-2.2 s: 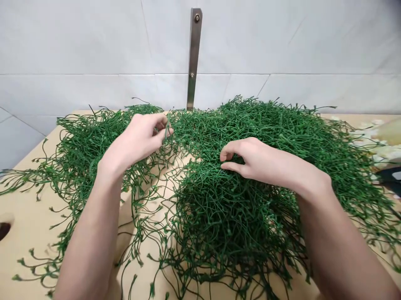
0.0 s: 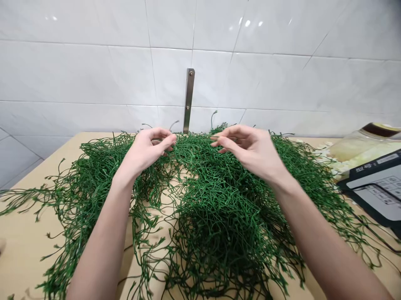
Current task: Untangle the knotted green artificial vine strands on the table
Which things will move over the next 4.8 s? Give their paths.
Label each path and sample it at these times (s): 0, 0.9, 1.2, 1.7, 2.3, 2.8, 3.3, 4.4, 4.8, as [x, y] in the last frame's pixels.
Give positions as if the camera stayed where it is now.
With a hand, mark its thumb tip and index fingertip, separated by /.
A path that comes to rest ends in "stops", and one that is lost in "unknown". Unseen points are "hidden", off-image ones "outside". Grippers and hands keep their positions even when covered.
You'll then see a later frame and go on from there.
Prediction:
green artificial vine sprig: [193, 140] [186, 129] [199, 113] [237, 88] [237, 103] [208, 145] [209, 152] [202, 185] [198, 190]
left hand: [176, 138]/[175, 142] [174, 150]/[167, 135] [150, 143]/[148, 132] [153, 149]/[142, 132] [187, 134]/[183, 131] [182, 150]/[179, 147] [203, 154]/[200, 154] [198, 184]/[193, 179] [194, 193]/[192, 184]
right hand: [221, 142]/[219, 142] [178, 131]/[178, 136] [192, 117]/[192, 112] [232, 73]/[233, 70] [245, 109]/[253, 92] [233, 140]/[234, 139] [232, 139]/[222, 147] [209, 190]/[207, 184] [203, 190]/[203, 189]

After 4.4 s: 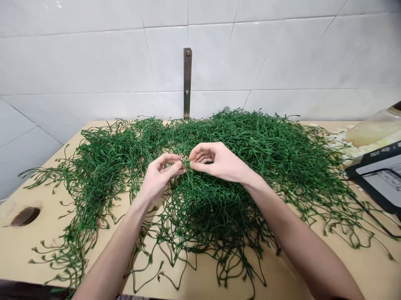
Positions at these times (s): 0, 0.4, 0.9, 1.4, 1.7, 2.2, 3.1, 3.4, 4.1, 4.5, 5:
green artificial vine sprig: [186, 164] [183, 169] [182, 170] [177, 170] [178, 165] [177, 166] [182, 166] [180, 170] [186, 166] [181, 167] [179, 167]
left hand: [182, 163]/[180, 160] [180, 171]/[180, 164] [179, 170]/[177, 164] [175, 169]/[174, 163] [178, 163]/[177, 158] [177, 163]/[174, 157] [178, 169]/[175, 163] [179, 171]/[166, 168] [179, 171]/[174, 173] [177, 169]/[172, 165] [178, 172]/[172, 158]
right hand: [191, 168]/[190, 163] [187, 169]/[188, 167] [189, 172]/[191, 174] outside [157, 259]/[162, 259] [170, 223]/[175, 227] [185, 171]/[187, 173] [181, 177]/[185, 181] [191, 155]/[189, 156] [187, 151]/[182, 161] [181, 174]/[181, 175]

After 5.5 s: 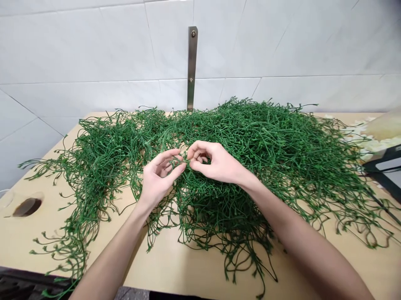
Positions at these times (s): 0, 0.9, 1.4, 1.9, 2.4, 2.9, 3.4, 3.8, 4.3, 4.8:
green artificial vine sprig: [186, 159] [184, 166] [183, 160] [186, 157] [182, 160] [181, 157] [182, 158] [184, 158] [185, 167] [183, 167]
left hand: [186, 167]/[181, 152] [183, 164]/[179, 158] [183, 162]/[181, 155] [186, 163]/[185, 157] [183, 161]/[179, 155] [181, 160]/[180, 153] [183, 161]/[180, 153] [185, 161]/[182, 154] [188, 166]/[181, 161] [183, 162]/[177, 158]
right hand: [192, 166]/[189, 162] [194, 164]/[186, 165] [183, 165]/[186, 166] [189, 162]/[186, 156] [194, 163]/[182, 161] [180, 163]/[181, 156] [186, 168]/[181, 159] [190, 168]/[184, 157] [190, 170]/[183, 161] [200, 170]/[186, 163]

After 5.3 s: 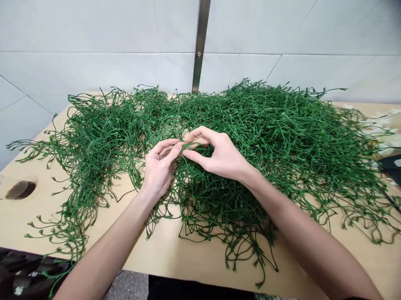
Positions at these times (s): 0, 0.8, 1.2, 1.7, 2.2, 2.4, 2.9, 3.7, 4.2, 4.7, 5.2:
green artificial vine sprig: [187, 147] [191, 144] [193, 148] [191, 151] [186, 146] [185, 146] [188, 147] [188, 146] [192, 150] [187, 155] [188, 148]
left hand: [186, 147]/[178, 143] [188, 150]/[183, 145] [192, 153]/[187, 148] [191, 151]/[183, 146] [184, 146]/[176, 143] [184, 146]/[176, 143] [185, 147]/[179, 144] [186, 148]/[184, 143] [195, 155]/[191, 151] [186, 164]/[181, 160] [187, 149]/[189, 141]
right hand: [186, 154]/[187, 146] [195, 147]/[185, 136] [196, 149]/[185, 147] [200, 153]/[184, 147] [189, 151]/[194, 150] [183, 154]/[191, 149] [189, 149]/[189, 139] [190, 148]/[191, 141] [192, 151]/[196, 149] [188, 161]/[193, 152] [192, 153]/[193, 145]

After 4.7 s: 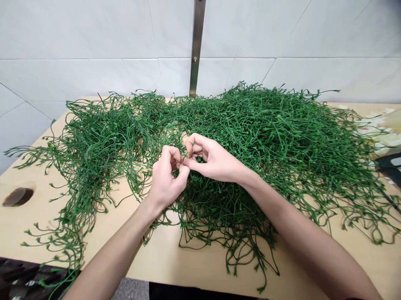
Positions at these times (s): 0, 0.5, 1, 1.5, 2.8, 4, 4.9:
green artificial vine sprig: [184, 158] [186, 151] [187, 155] [188, 153] [190, 136] [178, 151] [186, 150]
left hand: [184, 168]/[179, 163] [185, 153]/[186, 144] [185, 151]/[186, 150] [188, 152]/[186, 150] [178, 160]/[171, 140] [187, 156]/[172, 153] [183, 154]/[184, 152]
right hand: [186, 164]/[191, 156] [189, 157]/[190, 149] [193, 164]/[190, 159] [191, 162]/[187, 155] [199, 137]/[193, 131] [193, 146]/[187, 138] [193, 147]/[185, 144]

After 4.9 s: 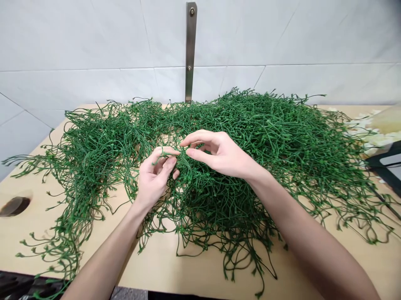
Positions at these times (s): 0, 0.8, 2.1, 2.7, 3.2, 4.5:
left hand: [178, 160]/[178, 158] [184, 168]/[178, 168] [186, 166]/[178, 159] [189, 170]/[182, 161] [181, 162]/[186, 155] [178, 156]/[174, 156]
right hand: [187, 153]/[179, 150] [183, 162]/[177, 159] [190, 165]/[185, 156] [192, 167]/[187, 157] [193, 160]/[188, 152] [192, 155]/[185, 151]

